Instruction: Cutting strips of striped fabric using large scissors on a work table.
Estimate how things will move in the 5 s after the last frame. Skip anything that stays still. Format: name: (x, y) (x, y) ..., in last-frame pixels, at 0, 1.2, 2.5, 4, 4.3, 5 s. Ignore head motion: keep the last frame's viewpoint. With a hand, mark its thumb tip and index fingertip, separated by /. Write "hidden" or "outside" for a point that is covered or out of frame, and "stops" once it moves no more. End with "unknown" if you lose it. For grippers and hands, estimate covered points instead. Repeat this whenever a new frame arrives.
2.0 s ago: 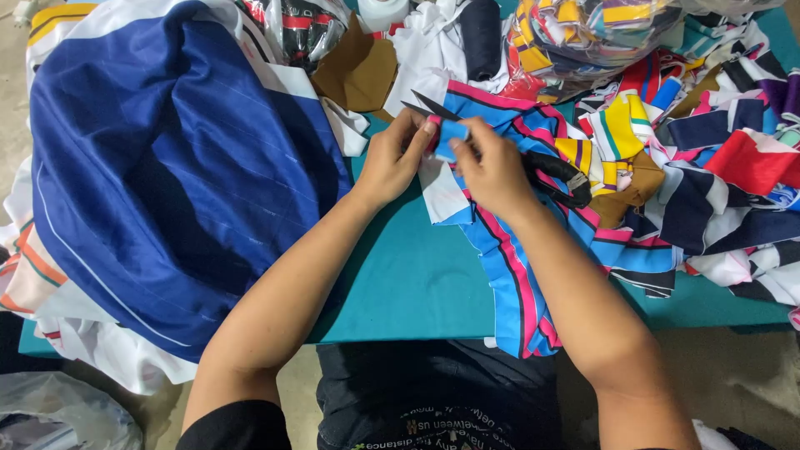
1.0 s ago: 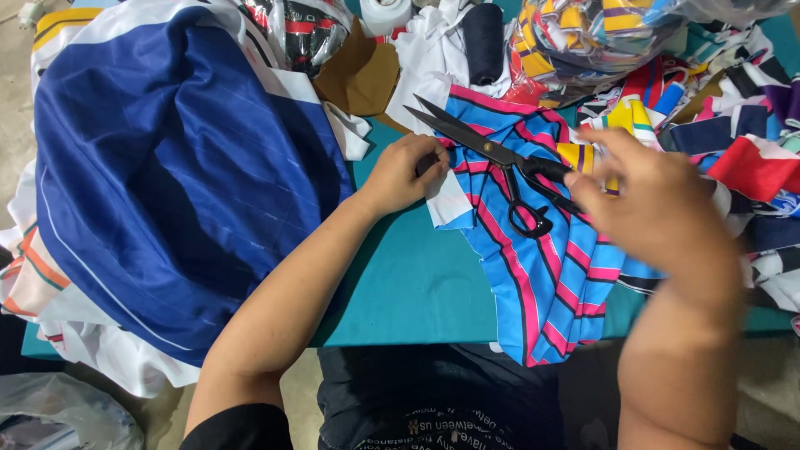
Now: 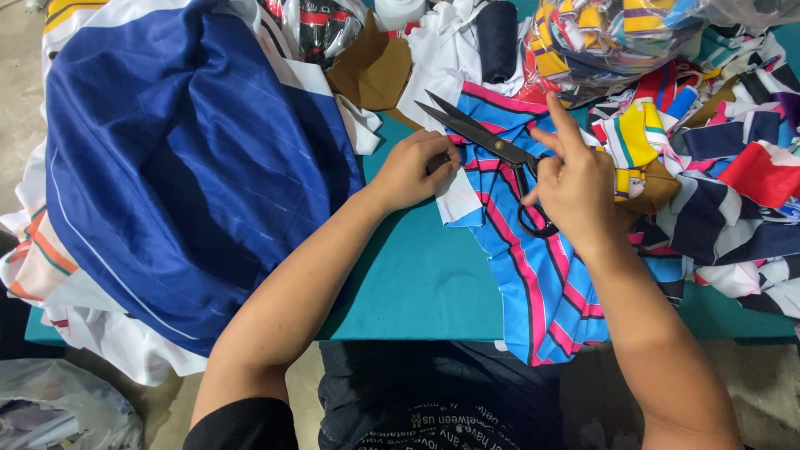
left hand: (457, 165)/(456, 162) (456, 164)/(454, 161) (485, 184)/(496, 176) (411, 89)/(384, 126) (413, 114)/(414, 122) (424, 164)/(427, 166)
right hand: (551, 158)/(551, 100) (555, 179)/(544, 177) (426, 224)/(432, 199) (375, 216)/(386, 220) (394, 222)/(379, 186) (513, 152)/(507, 133)

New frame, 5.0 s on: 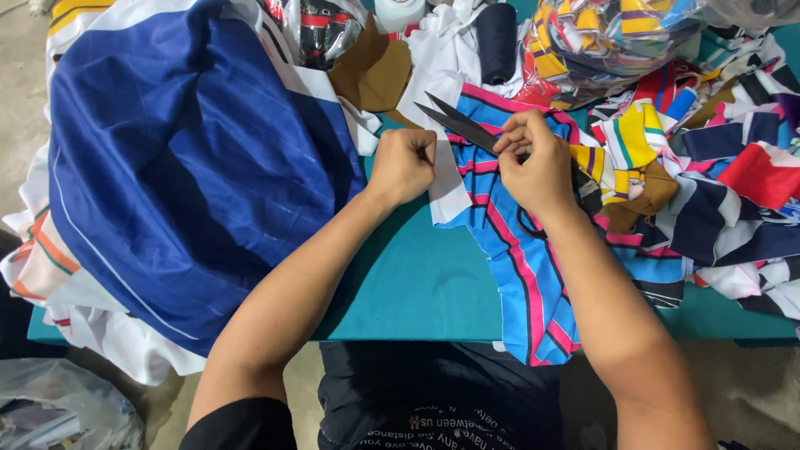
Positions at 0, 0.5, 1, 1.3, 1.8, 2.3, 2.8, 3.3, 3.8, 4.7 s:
left hand: (422, 163)/(426, 166) (475, 172)/(463, 174) (450, 162)/(429, 195) (488, 191)/(479, 187) (495, 211)/(495, 186) (490, 203)/(510, 151) (483, 210)/(491, 161) (486, 202)/(491, 178) (502, 225)/(494, 198) (503, 258)/(472, 239)
right hand: (510, 152)/(504, 133) (474, 141)/(478, 135) (459, 157)/(466, 132) (462, 162)/(479, 108) (431, 182)/(444, 125) (444, 165)/(499, 98) (447, 159)/(444, 122) (472, 140)/(513, 95) (447, 180)/(461, 120) (437, 217)/(443, 144)

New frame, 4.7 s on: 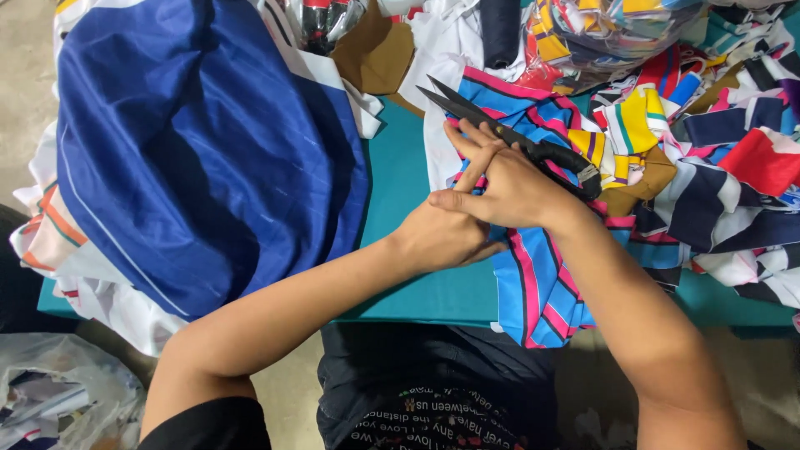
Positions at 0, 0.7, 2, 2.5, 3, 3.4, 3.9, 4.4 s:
blue and pink striped fabric: (531, 231) (531, 231) (531, 231) (531, 231) (531, 231) (525, 219) (512, 214) (500, 206)
left hand: (502, 242)/(471, 224) (495, 248)/(486, 229) (490, 278)/(493, 254) (484, 128)/(477, 123) (488, 142)/(485, 141) (449, 165)/(449, 160) (462, 172)/(457, 153) (435, 130)/(436, 121)
right hand: (436, 201)/(444, 128) (438, 174)/(454, 140) (485, 173)/(503, 150) outside outside/(340, 440) (524, 197)/(528, 164) (539, 203)/(537, 149) (535, 181)/(543, 142)

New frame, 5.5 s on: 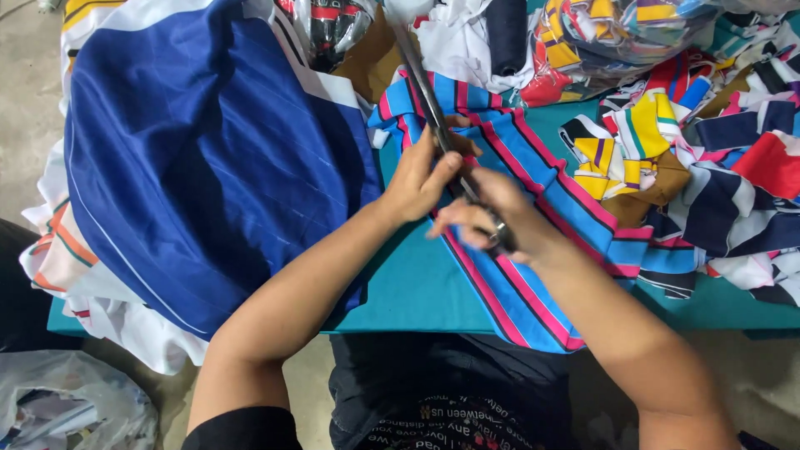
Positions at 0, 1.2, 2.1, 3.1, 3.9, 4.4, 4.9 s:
large black scissors: (448, 148) (653, 112) (558, 123) (523, 164) (515, 90) (554, 85) (568, 80)
blue and pink striped fabric: (512, 200) (495, 204) (471, 158) (467, 172) (470, 166) (468, 169) (465, 174)
left hand: (458, 154)/(467, 120) (478, 201)/(484, 157) (480, 214)/(484, 159) (469, 174)/(471, 177) (464, 167)/(464, 151) (466, 144)/(460, 146) (455, 114)/(452, 92)
right hand: (442, 217)/(437, 178) (592, 155)/(652, 118) (546, 177)/(577, 139) (520, 191)/(539, 157) (510, 153)/(533, 112) (522, 136)/(556, 103) (531, 133)/(569, 97)

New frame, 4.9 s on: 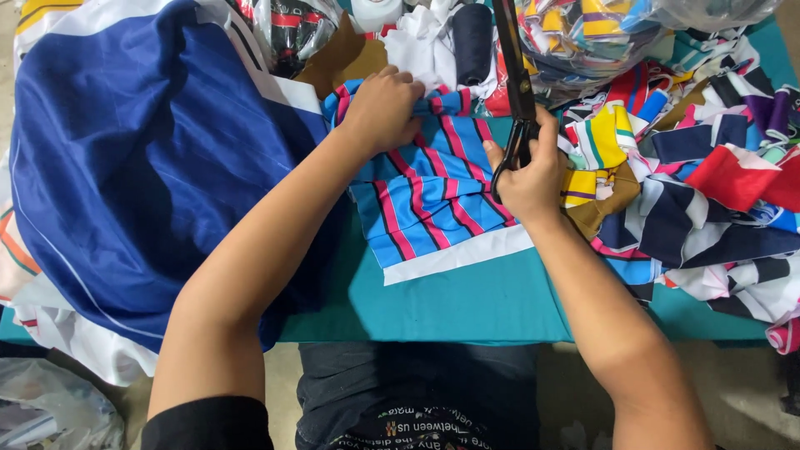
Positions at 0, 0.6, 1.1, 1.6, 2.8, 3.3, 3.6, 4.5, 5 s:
large black scissors: (521, 90) (535, 89) (547, 90) (524, 103) (474, 110) (518, 90) stops
blue and pink striped fabric: (431, 181) (429, 198) (445, 161) (428, 157) (411, 150) (419, 148) (422, 152) (427, 156) (430, 154)
left hand: (420, 121)/(418, 100) (426, 170)/(418, 141) (430, 67)/outside (354, 74)/(383, 29) (458, 269)/(465, 231) (487, 267)/(487, 244) (504, 253)/(501, 252) (293, 163)/(288, 148) (430, 293)/(435, 273)
right hand: (487, 142)/(523, 107) (494, 137)/(536, 104) (502, 133)/(550, 101) (487, 145)/(531, 108) (467, 158)/(490, 117) (491, 139)/(525, 101) (498, 137)/(532, 98) (489, 142)/(522, 105) (491, 139)/(523, 103)

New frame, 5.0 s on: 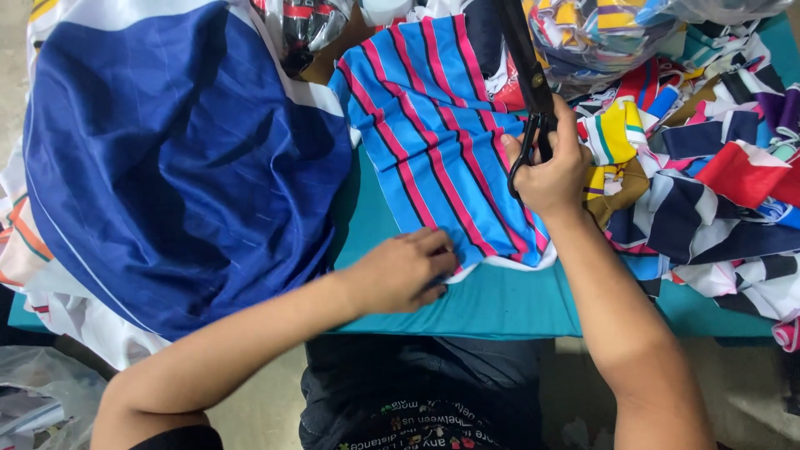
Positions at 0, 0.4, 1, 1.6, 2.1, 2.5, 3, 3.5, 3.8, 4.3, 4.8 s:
large black scissors: (536, 85) (539, 89) (495, 128) (542, 200) (537, 196) (536, 203) (540, 202) (547, 203) (548, 204) (601, 210) (567, 209)
blue and pink striped fabric: (442, 148) (444, 153) (436, 170) (444, 177) (443, 177) (441, 163) (441, 163) (443, 165) (443, 164) (447, 161) (448, 168)
left hand: (440, 286)/(445, 266) (453, 291)/(450, 283) (441, 286)/(435, 251) (432, 290)/(416, 241) (414, 266)/(395, 267) (437, 286)/(430, 238) (438, 294)/(457, 277) (453, 292)/(463, 291) (430, 287)/(460, 275) (438, 277)/(458, 268) (441, 306)/(463, 266)
right hand: (505, 134)/(539, 98) (506, 133)/(543, 95) (491, 193)/(508, 139) (532, 259)/(560, 210) (506, 239)/(545, 201) (508, 240)/(545, 205) (510, 241)/(548, 206) (512, 240)/(552, 205) (513, 238)/(554, 205) (532, 235)/(588, 214) (520, 235)/(569, 211)

